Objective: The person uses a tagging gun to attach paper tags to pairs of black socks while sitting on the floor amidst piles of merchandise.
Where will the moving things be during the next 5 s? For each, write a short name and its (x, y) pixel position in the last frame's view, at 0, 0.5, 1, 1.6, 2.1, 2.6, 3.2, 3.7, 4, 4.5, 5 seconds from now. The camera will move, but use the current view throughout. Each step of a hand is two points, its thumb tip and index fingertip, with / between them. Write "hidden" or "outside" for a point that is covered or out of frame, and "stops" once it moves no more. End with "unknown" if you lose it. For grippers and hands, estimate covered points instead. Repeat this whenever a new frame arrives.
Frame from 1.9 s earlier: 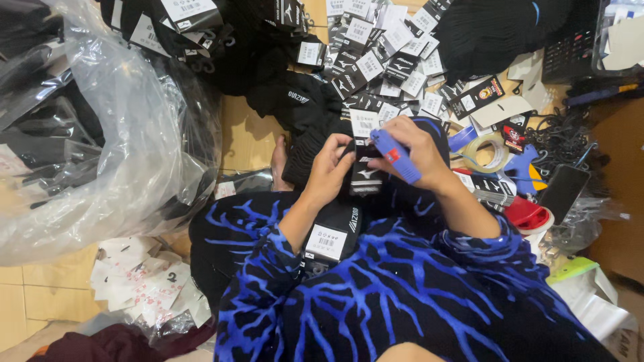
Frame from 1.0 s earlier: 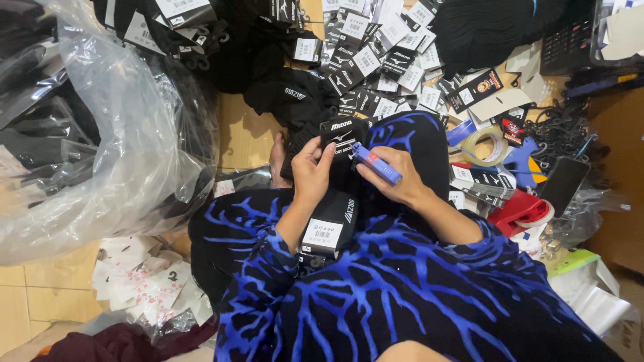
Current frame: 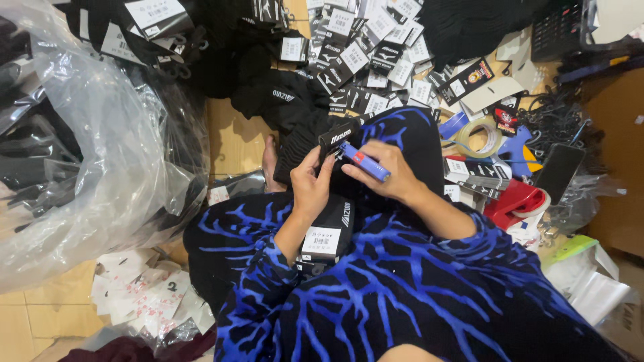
blue tagging gun: (365, 163) (372, 163) (374, 155) (346, 96) (349, 82) (470, 62) (422, 99) (430, 102) (398, 155) (379, 152) (387, 149)
pair of black socks: (342, 169) (345, 168) (346, 166) (332, 205) stops
black and white paper tag: (339, 140) (342, 140) (344, 139) (316, 230) stops
pair of black socks: hidden hidden hidden (336, 153) (336, 151) (340, 150) (344, 148) (353, 151) (327, 143) (332, 143) (336, 137)
black and white paper tag: hidden hidden hidden hidden hidden (433, 88) (387, 114) (390, 116) (362, 162) (358, 157) (346, 154)
left hand: (332, 156)/(332, 143) (334, 156)/(334, 144) (335, 159)/(335, 148) (328, 152)/(314, 142) (320, 159)/(322, 152) (325, 151)/(322, 148) (322, 145)/(324, 129) (357, 152)/(350, 141) (357, 173)/(349, 150) (346, 168)/(337, 139) (335, 160)/(332, 158)
right hand: (346, 166)/(360, 167) (351, 167)/(365, 172) (355, 156)/(365, 179) (355, 112)/(360, 98) (360, 85)/(357, 83) (432, 70)/(440, 63) (393, 109)/(400, 99) (393, 111)/(401, 103) (355, 161)/(360, 148) (354, 170)/(360, 150) (362, 145)/(368, 141)

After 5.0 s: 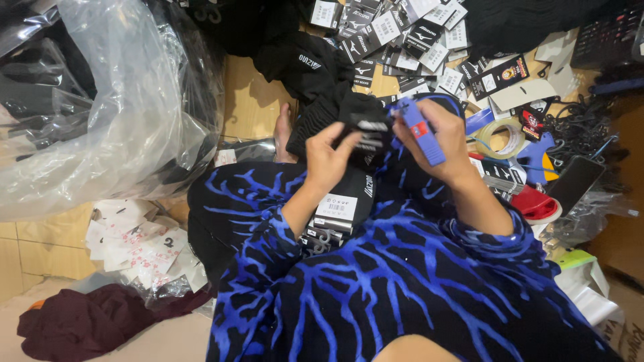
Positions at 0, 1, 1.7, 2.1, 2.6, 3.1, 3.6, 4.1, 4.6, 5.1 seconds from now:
blue tagging gun: (420, 132) (390, 147) (402, 137) (463, 38) (366, 47) (481, 86) (412, 134) (432, 127) (397, 148) (391, 138)
pair of black socks: (362, 113) (359, 141) (364, 138) (355, 180) stops
black and white paper tag: (367, 134) (366, 116) (374, 111) (344, 203) stops
pair of black socks: hidden hidden hidden (363, 120) (363, 122) (377, 128) (370, 114) (371, 113) (362, 139) (367, 140)
black and white paper tag: hidden hidden hidden hidden hidden (433, 94) (382, 141) (385, 140) (357, 116) (366, 109)
left hand: (358, 137)/(355, 134) (355, 134)/(358, 124) (359, 138)/(358, 122) (344, 114)/(351, 141) (352, 132)/(344, 124) (386, 130)/(385, 110) (373, 145)/(377, 124) (373, 139)/(370, 134) (347, 113)/(341, 125) (358, 126)/(360, 120)
right hand: (394, 124)/(401, 121) (372, 147)/(382, 139) (379, 138)/(389, 164) (428, 49)/(431, 35) (370, 62)/(372, 46) (429, 94)/(433, 83) (383, 141)/(396, 121) (403, 120)/(410, 112) (379, 150)/(387, 152) (374, 141)/(388, 151)

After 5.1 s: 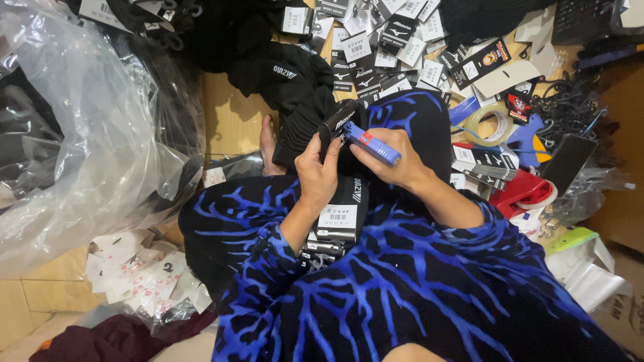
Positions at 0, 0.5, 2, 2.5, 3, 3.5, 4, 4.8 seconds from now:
blue tagging gun: (371, 145) (376, 152) (392, 183) (396, 186) (402, 188) (408, 186) (402, 181) (407, 171)
black and white paper tag: (340, 122) (345, 126) (361, 221) stops
white plastic fastener strip: hidden hidden hidden hidden hidden hidden (641, 280) (454, 182)
left hand: (336, 138)/(338, 131) (340, 139)/(342, 136) (389, 202)/(388, 198) (392, 206)/(396, 198) (398, 209)/(403, 198) (403, 207)/(407, 198) (397, 200)/(398, 191) (386, 180)/(389, 166)
right hand: (354, 150)/(370, 158) (356, 157)/(370, 153) (579, 272)/(570, 273) (548, 272)/(557, 265) (544, 271)/(546, 271) (547, 269)/(557, 262) (635, 276)/outside (450, 171)/(461, 167)

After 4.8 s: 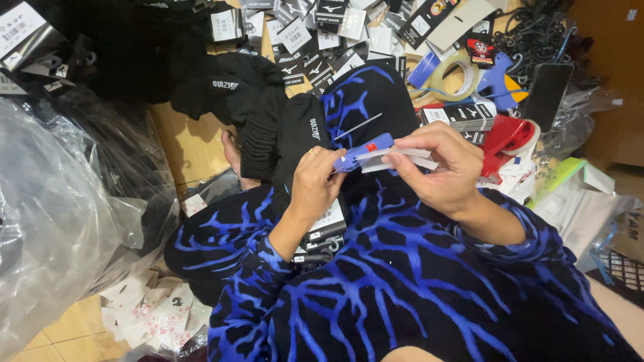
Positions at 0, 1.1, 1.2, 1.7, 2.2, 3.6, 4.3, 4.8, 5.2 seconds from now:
blue tagging gun: (364, 153) outside outside (347, 13) outside (392, 113) (386, 122) (372, 120) (367, 118)
pair of black socks: (302, 131) (312, 131) (312, 131) (323, 121) (327, 120) (317, 109) (339, 135) (339, 141) (334, 131)
black and white paper tag: hidden hidden hidden hidden (393, 24) (346, 106) (330, 87) (335, 87) (312, 78)
white plastic fastener strip: (396, 160) outside outside outside outside (352, 123) (338, 108) (328, 95) (324, 91)
left hand: (346, 167)/(345, 153) (306, 156)/(293, 148) (302, 159)/(291, 148) (306, 131)/(299, 134) (313, 131)/(319, 133) (338, 121)/(346, 90) (323, 110)/(318, 103) (328, 115)/(324, 99) (319, 113)/(317, 100)
right hand: (390, 149)/(399, 142) (380, 8)/outside (359, 5)/outside (355, 31)/(357, 17) (399, 10)/outside (353, 132)/(365, 99) (361, 127)/(373, 118) (349, 128)/(358, 131) (338, 124)/(348, 130)

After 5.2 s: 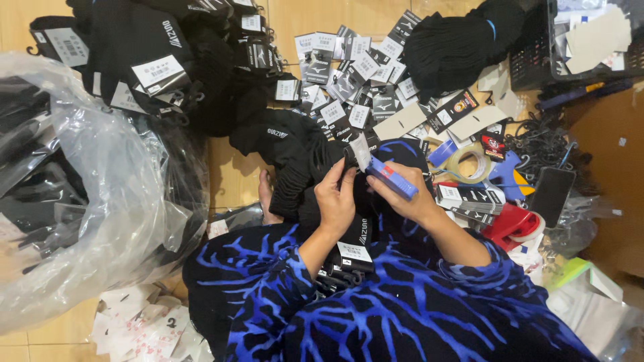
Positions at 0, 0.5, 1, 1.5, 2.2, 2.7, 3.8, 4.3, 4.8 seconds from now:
blue tagging gun: (391, 179) (387, 179) (387, 183) (393, 180) (396, 178) (398, 179) (400, 178) (407, 182) (405, 186)
pair of black socks: (360, 186) (360, 189) (359, 190) (364, 197) (368, 194) (370, 197) (371, 201) (375, 204) (375, 207)
white plastic fastener strip: (360, 152) (358, 149) (354, 160) (361, 155) (358, 155) (361, 152) (363, 153) (382, 147) (382, 158)
left hand: (352, 168)/(353, 157) (355, 166)/(351, 153) (351, 166)/(350, 155) (377, 174)/(366, 145) (374, 161)/(371, 165) (373, 162)/(369, 164) (377, 161)/(368, 170) (377, 169)/(377, 152) (380, 173)/(379, 162)
right hand: (367, 179)/(374, 185) (364, 179)/(371, 184) (367, 183)/(374, 186) (369, 184)/(383, 197) (373, 181)/(376, 195) (381, 179)/(379, 195) (376, 183)/(386, 197) (400, 166)/(389, 197) (403, 175)/(386, 202)

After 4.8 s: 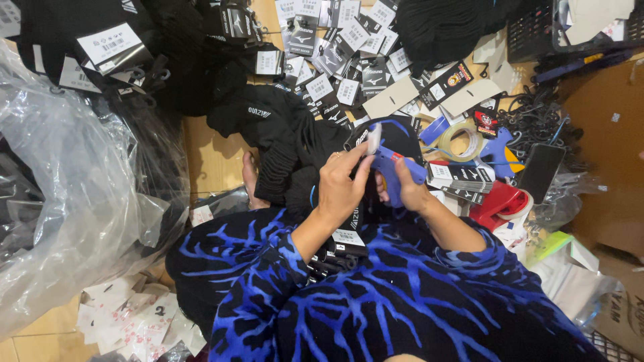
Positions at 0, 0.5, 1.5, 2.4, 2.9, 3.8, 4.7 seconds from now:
blue tagging gun: (397, 169) (459, 95) (452, 65) (416, 145) (389, 161) (397, 160) (387, 163)
pair of black socks: (366, 191) (347, 214) stops
black and white paper tag: hidden (341, 249) (357, 241) stops
pair of black socks: hidden (336, 147) (359, 147) (355, 171) (353, 165) (366, 187) (363, 181)
black and white paper tag: hidden hidden (414, 71) (373, 149) (351, 125) (360, 135) (358, 129)
white plastic fastener strip: (373, 140) (443, 45) (451, 20) (393, 124) (353, 142) (375, 125) (353, 144)
left hand: (372, 157)/(371, 146) (329, 169)/(367, 199) (365, 140)/(345, 102) (365, 156)/(364, 139) (346, 142)/(343, 127) (376, 156)/(368, 132) (364, 145)/(363, 135)
right hand: (395, 158)/(377, 186) (416, 107)/(424, 104) (420, 65)/(425, 61) (375, 164)/(390, 136) (367, 162)/(379, 161) (383, 153)/(371, 171) (366, 165)/(374, 175)

